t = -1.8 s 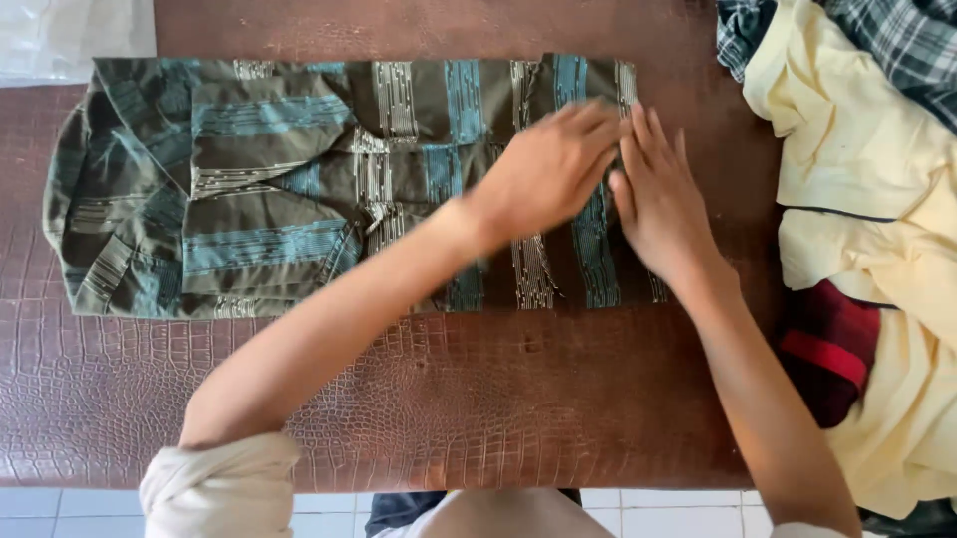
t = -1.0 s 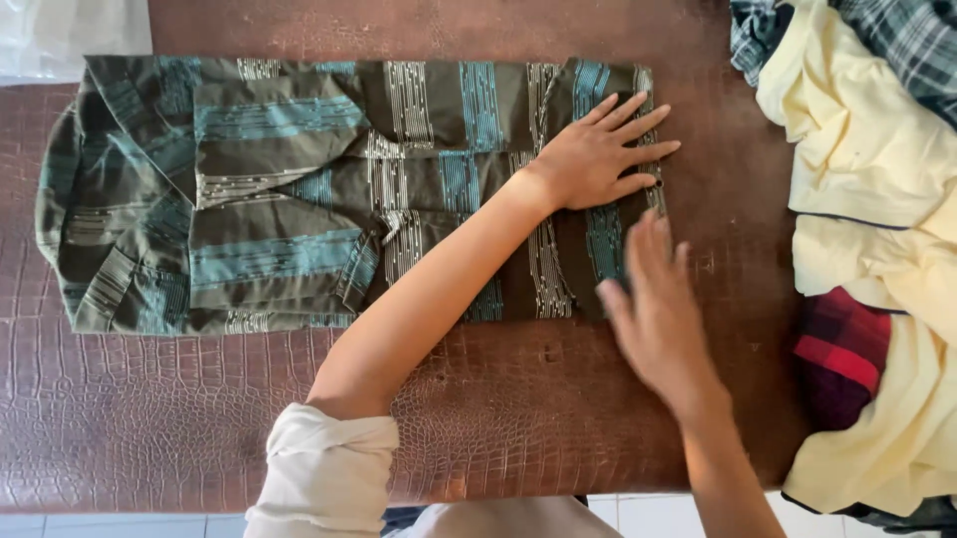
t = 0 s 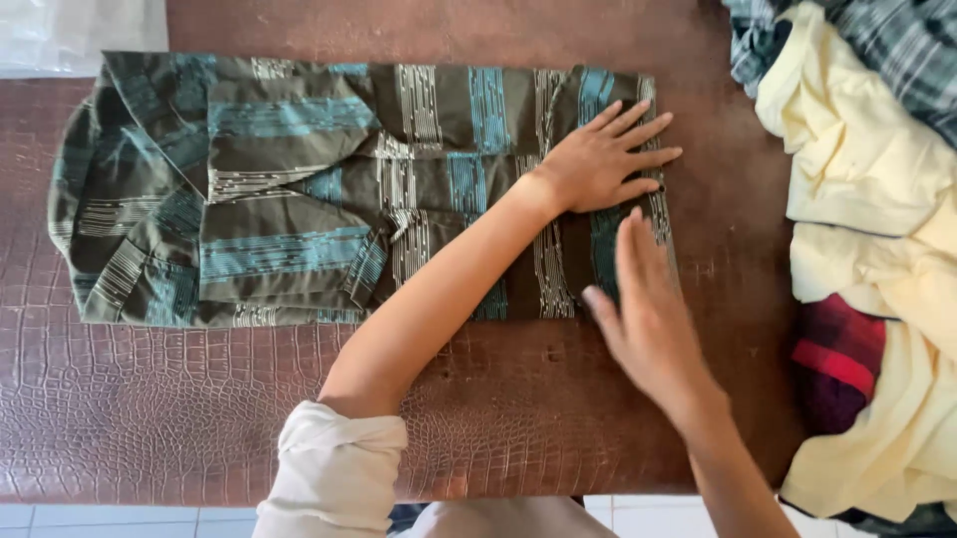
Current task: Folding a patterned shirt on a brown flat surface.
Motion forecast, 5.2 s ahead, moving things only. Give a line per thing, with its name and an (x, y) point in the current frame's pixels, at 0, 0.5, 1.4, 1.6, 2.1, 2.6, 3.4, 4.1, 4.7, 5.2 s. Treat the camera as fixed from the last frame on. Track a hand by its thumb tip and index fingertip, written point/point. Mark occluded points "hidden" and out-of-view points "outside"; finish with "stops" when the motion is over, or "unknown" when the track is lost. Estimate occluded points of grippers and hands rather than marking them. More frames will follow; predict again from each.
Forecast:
olive green shirt with teal and white stripes: (368, 190) (367, 195) (383, 183) (402, 189) stops
left hand: (657, 188)/(675, 149) (650, 105)/(645, 77) (573, 57)/(565, 52) (578, 61)/(571, 28) (596, 124)/(606, 81) (588, 126)/(547, 35) (584, 139)/(592, 72) (614, 245)/(601, 165) (604, 240)/(597, 164) (595, 123)/(580, 60)
right hand: (588, 291)/(625, 220) (630, 224)/(633, 168) (606, 127)/(633, 75) (607, 125)/(634, 81) (612, 130)/(630, 79) (604, 135)/(617, 84) (615, 132)/(626, 85) (614, 141)/(616, 99) (604, 130)/(610, 86) (629, 114)/(636, 75)

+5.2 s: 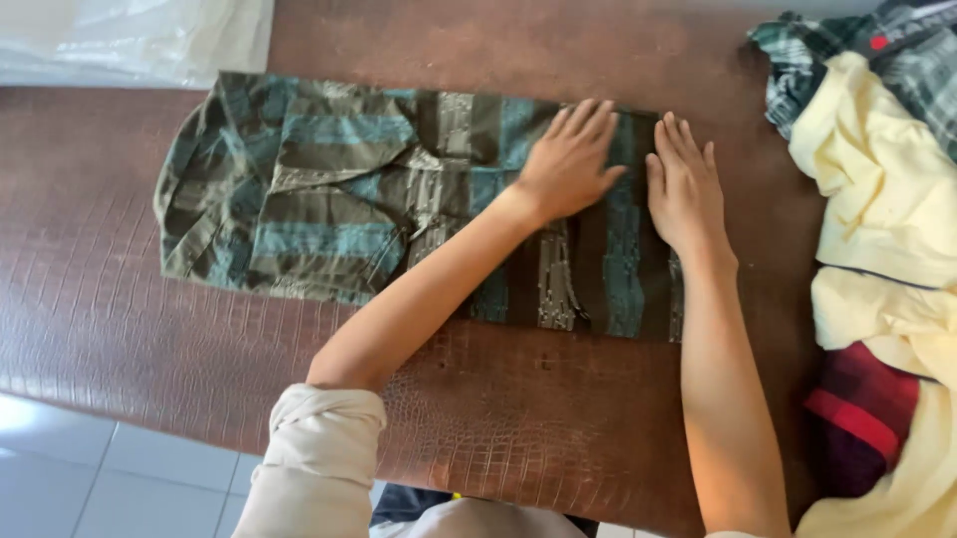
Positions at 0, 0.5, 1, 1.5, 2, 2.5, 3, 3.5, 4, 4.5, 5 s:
left hand: (622, 167)/(609, 111) (612, 179)/(609, 119) (608, 177)/(599, 112) (613, 183)/(590, 119) (614, 181)/(611, 98) (615, 173)/(585, 93) (464, 160)/(458, 100) (461, 161)/(452, 108) (579, 242)/(578, 249) (673, 328)/(676, 321) (657, 294)/(653, 224)
right hand: (653, 159)/(661, 124) (622, 159)/(626, 114) (617, 166)/(630, 117) (619, 164)/(624, 123) (646, 161)/(649, 125) (633, 170)/(650, 133) (512, 164)/(507, 124) (516, 155)/(519, 109) (649, 137)/(668, 113) (669, 159)/(684, 160) (650, 140)/(644, 103)

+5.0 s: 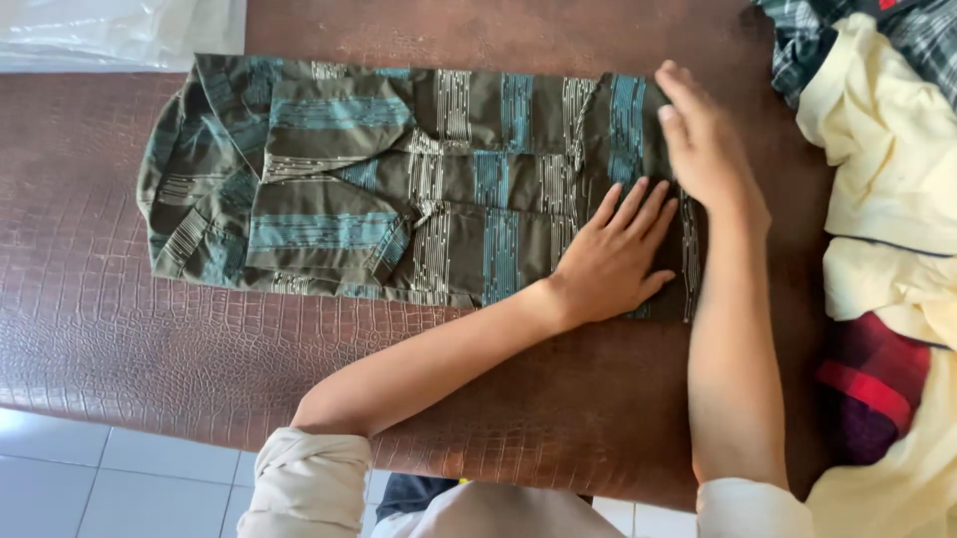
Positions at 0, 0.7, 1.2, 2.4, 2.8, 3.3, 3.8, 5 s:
left hand: (671, 272)/(668, 198) (576, 170)/(589, 125) (589, 194)/(584, 134) (597, 199)/(588, 134) (492, 178)/(489, 102) (479, 193)/(473, 128) (480, 192)/(472, 135) (483, 200)/(481, 139)
right hand: (666, 108)/(659, 68) (615, 126)/(607, 109) (628, 108)/(612, 100) (615, 138)/(593, 90) (549, 123)/(513, 83) (506, 132)/(486, 89) (489, 145)/(468, 114) (524, 123)/(501, 92)

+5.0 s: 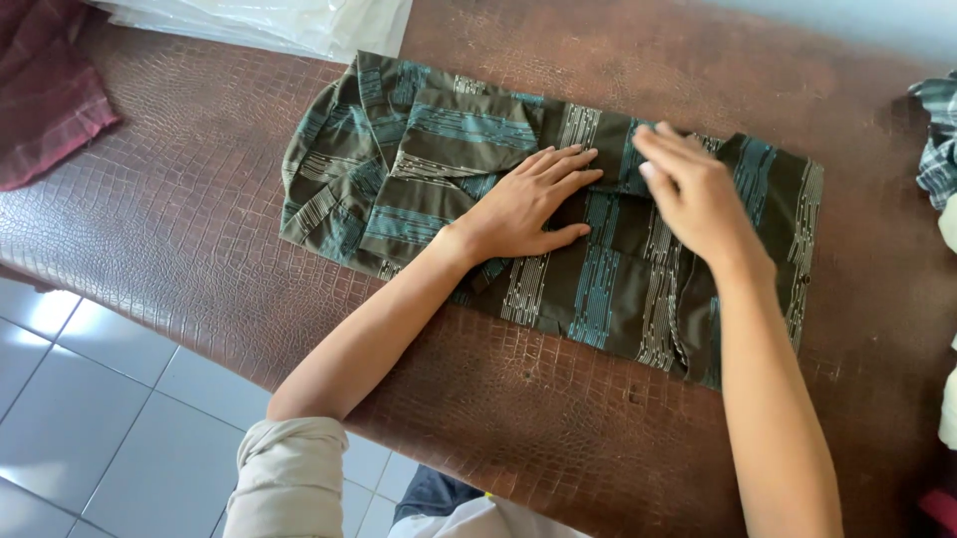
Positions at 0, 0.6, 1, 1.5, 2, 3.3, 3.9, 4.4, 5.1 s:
olive green shirt with teal and white stripes: (552, 214) (552, 214) (552, 214) (552, 214) (552, 214) (527, 210) (533, 215) (551, 207) (587, 218)
left hand: (588, 230)/(599, 172) (533, 176)/(524, 120) (465, 127)/(448, 75) (416, 123)/(401, 85) (519, 221)/(521, 159) (757, 392)/(785, 380) (794, 405)/(788, 405) (810, 404)/(817, 399) (850, 399)/(851, 376)
right hand: (645, 164)/(628, 131) (624, 177)/(619, 125) (609, 183)/(612, 135) (611, 178)/(612, 131) (540, 249)/(538, 189) (816, 196)/(833, 199) (821, 198)/(833, 195) (848, 192)/(865, 191) (910, 164)/(915, 168)

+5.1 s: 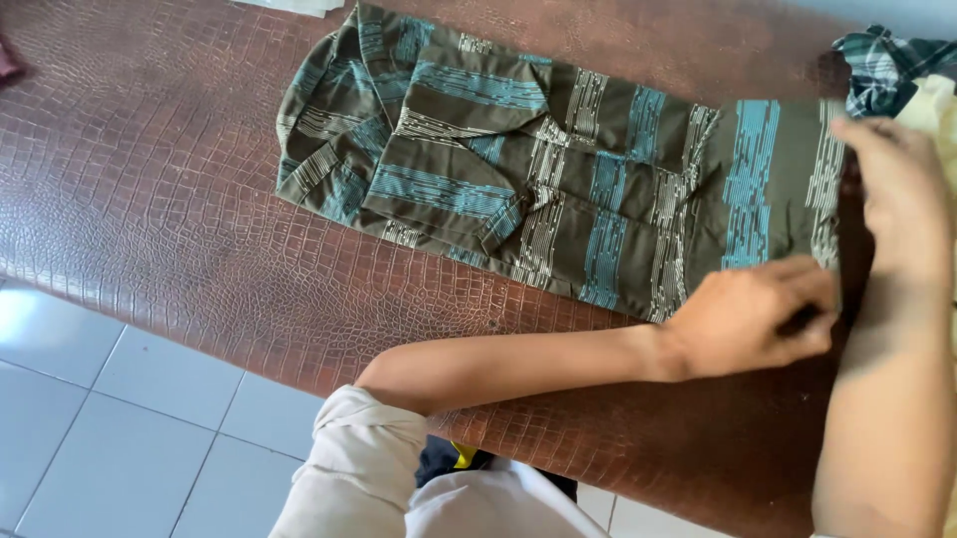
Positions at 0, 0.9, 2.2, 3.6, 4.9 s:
olive green shirt with teal and white stripes: (561, 176) (482, 155) (506, 147) stops
left hand: (819, 330)/(819, 310) (498, 234)/(503, 239) (521, 186)/(517, 162) (638, 181)/(667, 142) (601, 144)/(605, 92)
right hand: (845, 125)/(848, 130) (566, 39)/(565, 40) (654, 144)/(645, 120) (523, 288)/(497, 235) (622, 182)/(614, 143)

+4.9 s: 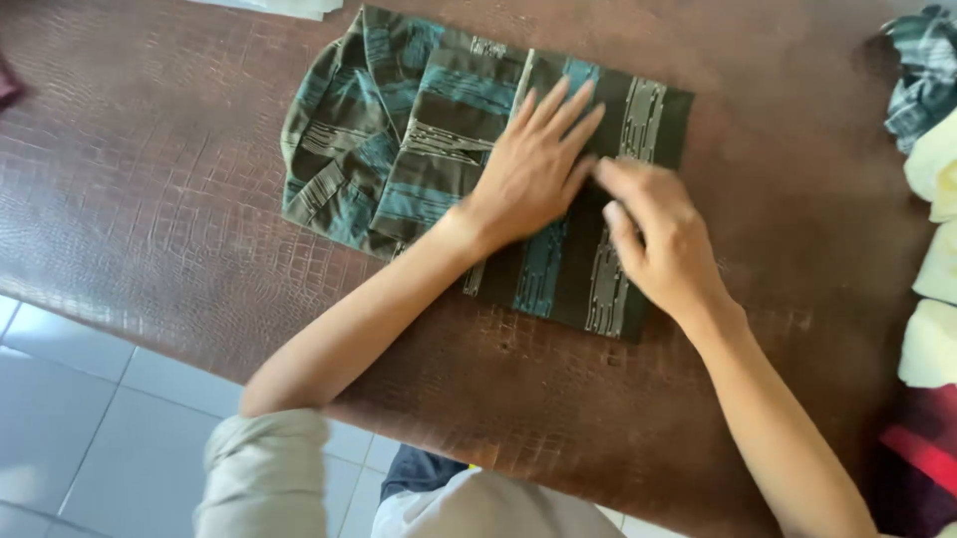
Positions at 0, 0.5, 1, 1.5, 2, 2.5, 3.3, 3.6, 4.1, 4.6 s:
olive green shirt with teal and white stripes: (484, 166) (484, 166) (484, 166) (484, 166) (484, 166) (484, 166) (495, 179) (494, 174) (482, 183) (474, 186)
left hand: (595, 159)/(599, 102) (586, 205)/(586, 137) (557, 125)/(560, 69) (566, 127)/(581, 70) (559, 132)/(566, 84) (553, 212)/(569, 152) (463, 299)/(456, 280) (476, 312)/(464, 275) (478, 296)/(486, 273) (515, 293)/(516, 291)
right hand: (612, 206)/(601, 166) (644, 157)/(689, 111) (580, 139)/(618, 89) (568, 136)/(567, 88) (620, 131)/(647, 92) (551, 272)/(542, 205) (554, 320)/(556, 305) (558, 313)/(558, 299) (622, 337)/(610, 306) (560, 344)/(564, 316)

